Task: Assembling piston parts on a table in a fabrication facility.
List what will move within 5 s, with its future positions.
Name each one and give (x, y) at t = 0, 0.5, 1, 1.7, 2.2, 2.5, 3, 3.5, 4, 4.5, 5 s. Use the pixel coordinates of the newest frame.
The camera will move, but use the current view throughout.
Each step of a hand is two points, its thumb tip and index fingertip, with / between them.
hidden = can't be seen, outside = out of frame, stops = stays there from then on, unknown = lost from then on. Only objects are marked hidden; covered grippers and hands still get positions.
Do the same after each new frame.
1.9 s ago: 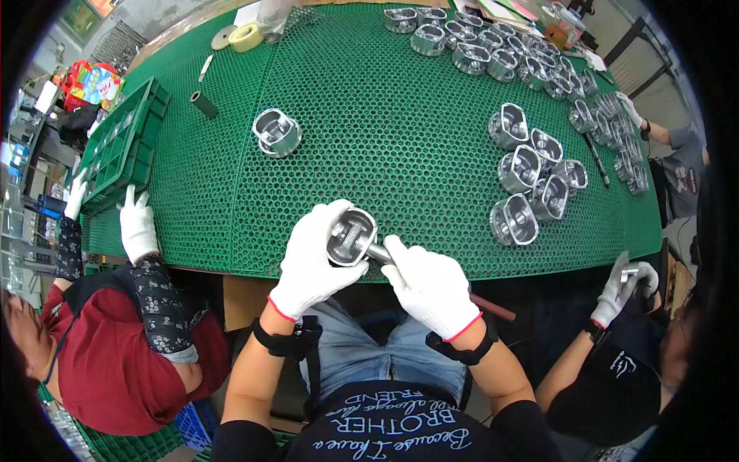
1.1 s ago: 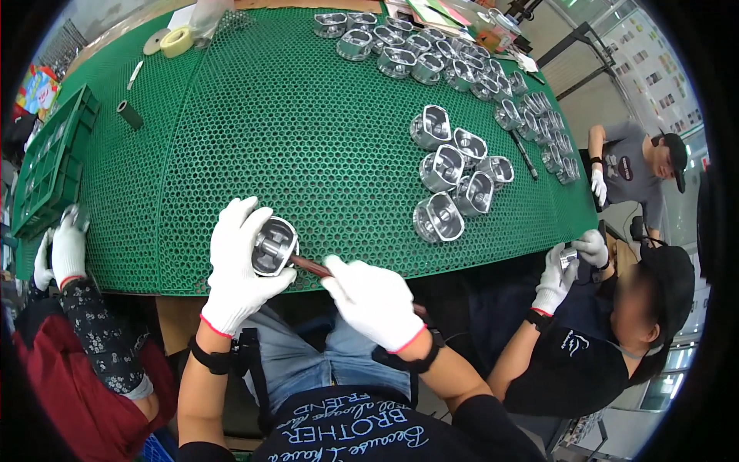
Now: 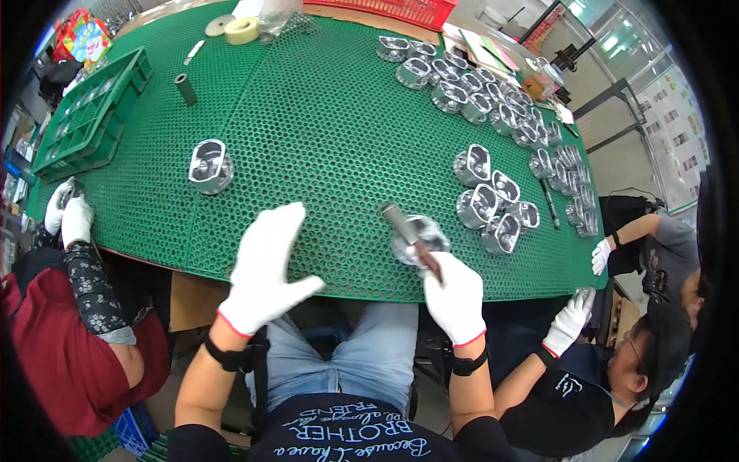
rod tool with brown handle and metal tip: (421, 251) (393, 295) (378, 299) (361, 285) (464, 300) (491, 251) (487, 260) (389, 264) hidden hidden hidden
aluminum piston: (419, 241) (316, 248) (317, 253) (321, 253) (320, 252) (321, 250) (256, 160) stops
aluminum piston: hidden (470, 256) (470, 256) (470, 256) (470, 256) (466, 257) (463, 271) (324, 251) (328, 245) stops
left hand: (314, 283)/(300, 210) (334, 283)/(323, 213) (326, 285)/(325, 222) (322, 276)/(315, 220) (303, 285)/(302, 232) (312, 284)/(306, 278) (316, 277)/(308, 231) (343, 257)/(332, 226) (349, 269)/(337, 213) (342, 268)/(335, 215) (340, 264)/(333, 214)
right hand: (427, 272)/(424, 254) (402, 314)/(406, 290) (387, 316)/(389, 292) (335, 280)/(343, 257) (453, 314)/(467, 296) (476, 262)/(482, 250) (477, 275)/(473, 264) (372, 292)/(367, 275) (384, 289)/(387, 267) (359, 275)/(361, 250) (356, 275)/(360, 250)

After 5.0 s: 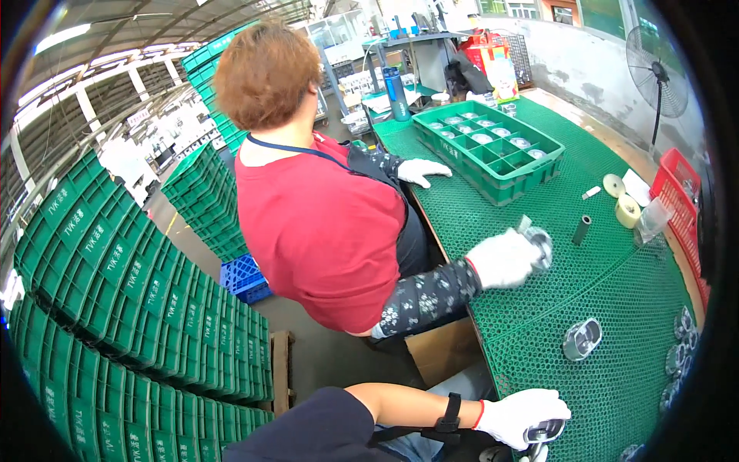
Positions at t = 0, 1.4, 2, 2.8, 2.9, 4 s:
rod tool with brown handle and metal tip: hidden (520, 461) outside outside outside outside
aluminum piston: (544, 430) (535, 428) (518, 361) (530, 292) stops
left hand: (526, 441)/(565, 414) (512, 445)/(559, 409) (502, 386)/(539, 334) (512, 455)/(556, 414) (513, 450)/(557, 409) (517, 445)/(561, 414)
right hand: (527, 458)/(544, 448) (514, 454)/(528, 451) outside outside/(523, 461) outside (520, 453)/(521, 459)

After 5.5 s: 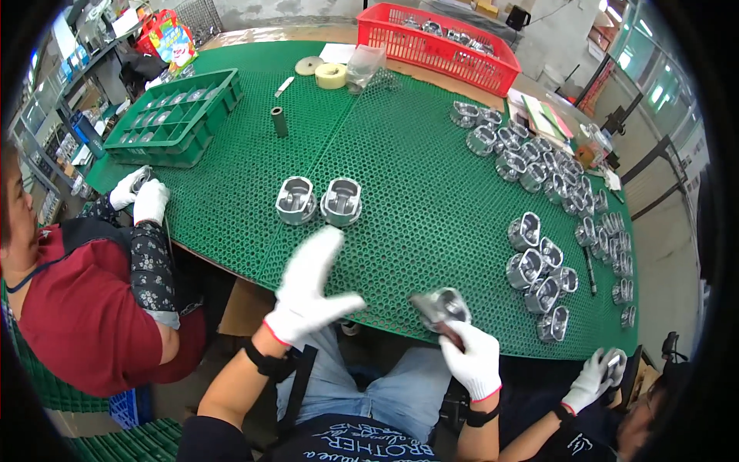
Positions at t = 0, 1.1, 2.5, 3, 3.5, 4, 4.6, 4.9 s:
rod tool with brown handle and metal tip: (445, 330) (435, 333) (411, 310) (456, 290) (447, 287) (489, 288) (461, 296) (467, 305)
aluminum piston: (445, 310) (392, 287) (390, 286) (382, 282) (250, 180) (259, 182) stops
left hand: (353, 295)/(331, 231) (389, 319)/(387, 267) (378, 310)/(383, 262) (365, 312)/(362, 295) (252, 213)/(241, 182) (346, 282)/(354, 264) (298, 136)/(303, 123) (267, 61)/(261, 58)
right hand: (450, 336)/(454, 319) (440, 349)/(444, 326) (406, 316)/(417, 302) (463, 320)/(458, 308) (456, 314)/(449, 306) (473, 309)/(473, 297) (456, 318)/(455, 306) (460, 321)/(458, 311)

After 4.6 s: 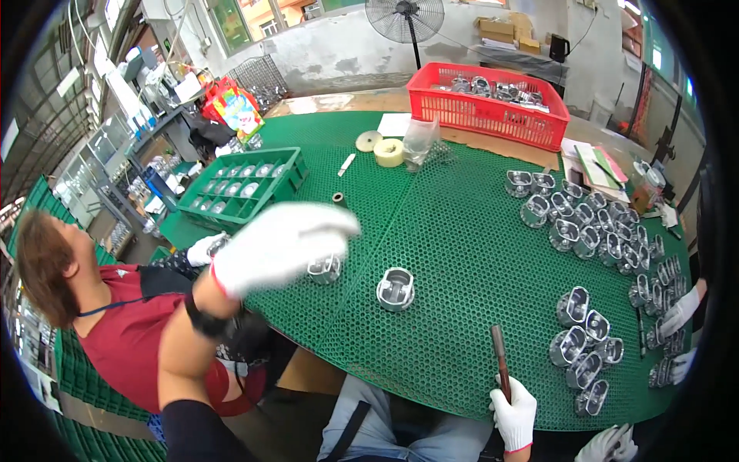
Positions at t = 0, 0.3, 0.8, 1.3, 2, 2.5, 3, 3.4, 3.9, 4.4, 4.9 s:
rod tool with brown handle and metal tip: (503, 372) (506, 382) (508, 394) (495, 362) (485, 352) (491, 358) (504, 358) (519, 351) (508, 354) (495, 357) (497, 372)
small white utility knife: (345, 164) (345, 164) (340, 166) (465, 101) (628, 382) stops
left hand: (343, 251)/(350, 233) (324, 144)/(319, 140) (336, 165)/(318, 172) (413, 119)/(411, 117) (619, 330)/(627, 320) (403, 376)/(409, 357) (407, 362)/(396, 361) (417, 357)/(406, 356) (411, 359)/(400, 357) (399, 352)/(391, 353) (399, 352)/(391, 353)
right hand: (495, 394)/(497, 381) (496, 398)/(496, 387) (496, 405)/(495, 396) (486, 373)/(480, 380) (480, 375)/(478, 377) (484, 377)/(484, 373) (493, 381)/(491, 375) (508, 371)/(503, 369) (497, 375)/(496, 369) (486, 374)/(486, 376) (492, 389)/(502, 376)

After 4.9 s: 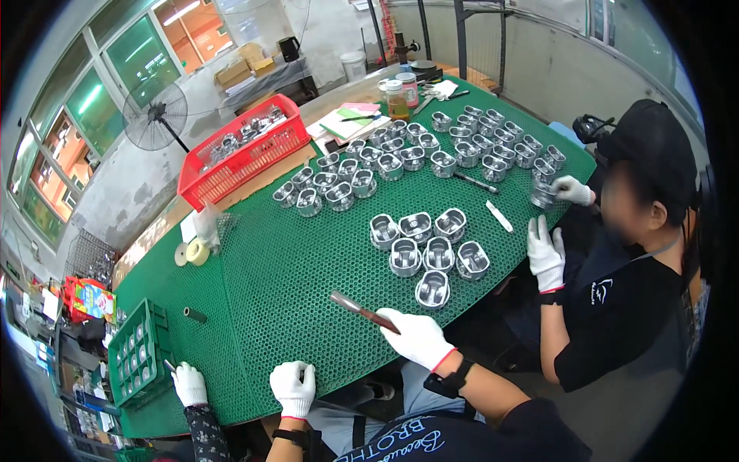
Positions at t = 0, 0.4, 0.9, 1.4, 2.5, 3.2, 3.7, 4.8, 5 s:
rod tool with brown handle and metal tip: (374, 318) (413, 291) (375, 324) (380, 358) (368, 347) (402, 276) (315, 366) (355, 360) (348, 362)
aluminum piston: (433, 290) (429, 285) (332, 348) (329, 357) (338, 351) (222, 348) (222, 348) hidden hidden
aluminum piston: (405, 256) (405, 256) (405, 256) (405, 256) (405, 256) (405, 256) (310, 356) stops
left hand: (311, 366)/(307, 372) (315, 365)/(309, 370) (351, 365)/(313, 331) (344, 371)/(318, 336) (354, 361)/(333, 335) (278, 356)/(256, 341) (315, 357)/(308, 342) (338, 369)/(307, 341) (335, 369)/(301, 344)
right hand: (383, 330)/(382, 316) (420, 311)/(424, 305) (383, 335)/(378, 319) (399, 365)/(397, 352) (370, 356)/(372, 345) (411, 293)/(412, 271) (331, 372)/(324, 355) (353, 367)/(359, 360) (339, 369)/(345, 361)

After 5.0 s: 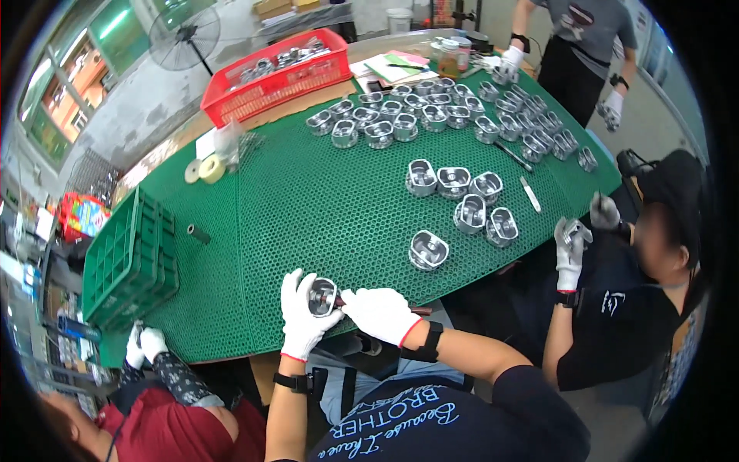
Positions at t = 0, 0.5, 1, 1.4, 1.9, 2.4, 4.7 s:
rod tool with brown handle and metal tip: (358, 305) (436, 272) (362, 288) (387, 304) (387, 300) (354, 289) (476, 418)
aluminum piston: (322, 297) (232, 284) (218, 288) stops
aluminum piston: (428, 251) (428, 251) (329, 292) (331, 292) (337, 289) (341, 286) (255, 266)
left hand: (340, 312)/(312, 278) (251, 294)/(227, 275) (349, 310)/(318, 272) (357, 306)/(308, 269) (354, 302)/(324, 271) (353, 297)/(322, 270) (213, 306)/(213, 286)
right hand: (347, 311)/(355, 304) (434, 283)/(432, 265) (377, 295)/(364, 270) (400, 315)/(394, 298) (398, 309)/(393, 294) (351, 295)/(352, 260) (471, 429)/(470, 424)

